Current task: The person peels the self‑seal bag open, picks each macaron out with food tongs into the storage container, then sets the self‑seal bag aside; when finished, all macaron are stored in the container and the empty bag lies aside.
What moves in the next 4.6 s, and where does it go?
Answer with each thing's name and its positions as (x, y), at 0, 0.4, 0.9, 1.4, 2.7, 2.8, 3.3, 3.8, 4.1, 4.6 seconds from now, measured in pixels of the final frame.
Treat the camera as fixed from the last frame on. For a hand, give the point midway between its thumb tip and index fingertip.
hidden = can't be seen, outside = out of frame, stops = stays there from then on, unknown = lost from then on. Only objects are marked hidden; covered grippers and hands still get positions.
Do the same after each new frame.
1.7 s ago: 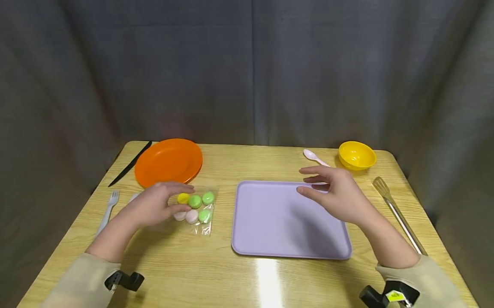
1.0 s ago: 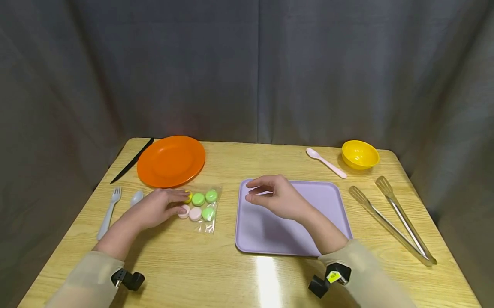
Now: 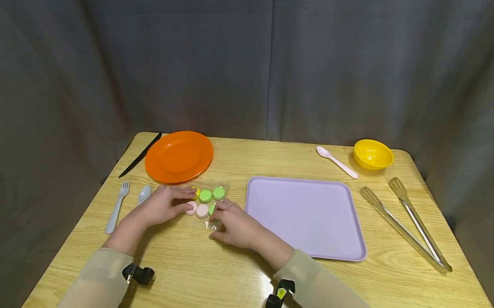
right hand: (213, 225) (215, 221) (231, 215) (223, 208) (232, 197) (229, 195) (238, 194) (237, 197) (233, 207) (231, 207)

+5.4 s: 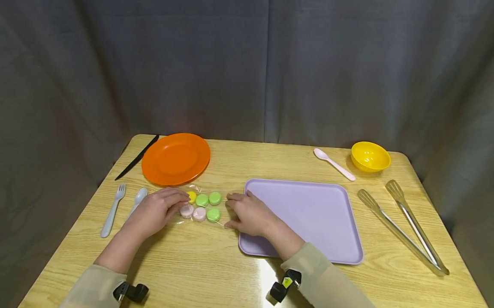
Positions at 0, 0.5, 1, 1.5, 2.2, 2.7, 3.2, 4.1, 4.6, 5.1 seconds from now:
metal food tongs: (401, 226) (401, 226) (401, 226) (401, 226) (401, 226) (401, 226) (401, 226) (410, 218) (401, 211) (357, 203)
right hand: (228, 211) (228, 211) (228, 211) (247, 204) (311, 202) (363, 208) (397, 215) (398, 221) (386, 216) (348, 209)

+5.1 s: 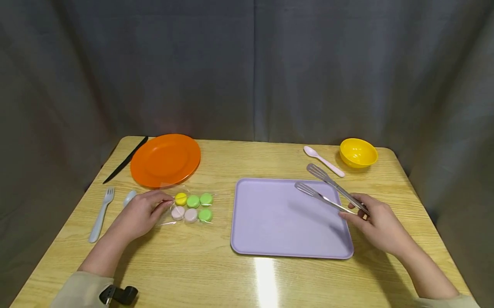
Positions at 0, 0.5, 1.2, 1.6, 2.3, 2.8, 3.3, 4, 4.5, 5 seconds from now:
metal food tongs: (340, 198) (288, 204) (256, 204) (249, 203) (240, 202) (249, 202) (249, 202) (239, 198) (240, 199) (260, 201)
green macaron: (206, 199) (206, 199) (206, 199) (206, 199) (206, 199) (206, 199) (206, 199) (206, 199) (208, 199) (222, 201)
right hand: (338, 205) (294, 211) (263, 207) (254, 204) (247, 203) (254, 204) (256, 206) (245, 201) (247, 204) (261, 204)

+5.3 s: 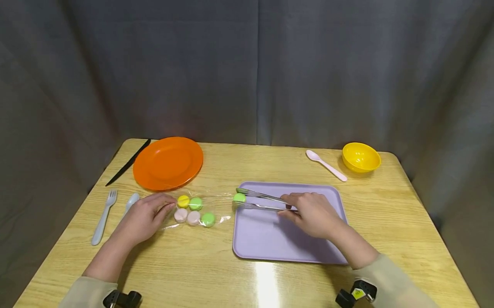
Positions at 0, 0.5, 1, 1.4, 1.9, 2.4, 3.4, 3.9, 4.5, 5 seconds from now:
metal food tongs: (278, 204) (300, 202) (301, 201) (284, 206) (260, 211) (245, 212) (246, 214) (263, 207) (292, 203) (319, 203)
green macaron: (239, 198) (261, 195) stops
green macaron: (208, 219) (208, 219) (208, 219) (208, 219) (208, 219) (208, 219) (212, 215) (227, 207) (255, 198) (282, 195)
right hand: (279, 207) (298, 206) (299, 206) (284, 208) (264, 212) (249, 213) (252, 215) (266, 207) (298, 210) (319, 208)

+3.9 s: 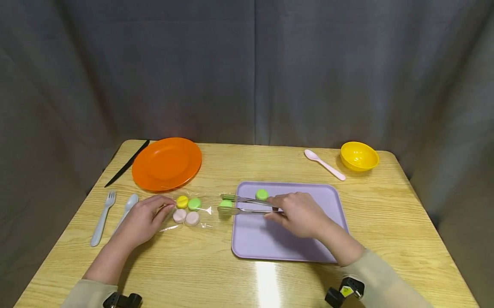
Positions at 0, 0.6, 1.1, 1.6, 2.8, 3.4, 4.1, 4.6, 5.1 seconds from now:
metal food tongs: (261, 207) (291, 202) (317, 202) (319, 202) (267, 211) (246, 208) (234, 204) (236, 204) (266, 207)
green macaron: (225, 207) (253, 197) (280, 194) stops
green macaron: (194, 204) (194, 204) (194, 204) (194, 204) (194, 204) (194, 204) (194, 204) (198, 202) (229, 202)
right hand: (265, 207) (296, 209) (317, 207) (318, 207) (271, 213) (250, 209) (238, 208) (240, 209) (269, 210)

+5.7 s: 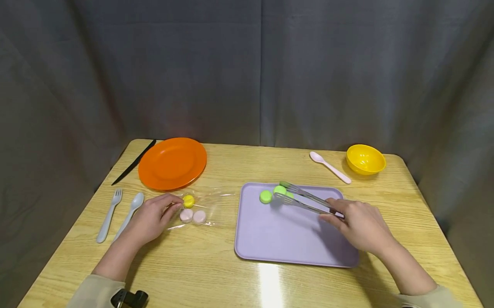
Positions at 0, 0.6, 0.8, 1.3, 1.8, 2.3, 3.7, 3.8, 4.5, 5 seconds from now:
metal food tongs: (320, 205) (348, 211) (350, 213) (343, 210) (315, 213) (272, 212) (237, 214) (240, 213) (285, 212) (306, 222)
green macaron: (280, 192) (308, 196) stops
pink macaron: (199, 216) (199, 216) (199, 216) (199, 216) (199, 216) (199, 216) (202, 215) (204, 214) (247, 207) (265, 217)
right hand: (320, 214) (345, 211) (345, 213) (340, 211) (312, 216) (274, 215) (242, 215) (244, 213) (288, 216) (307, 227)

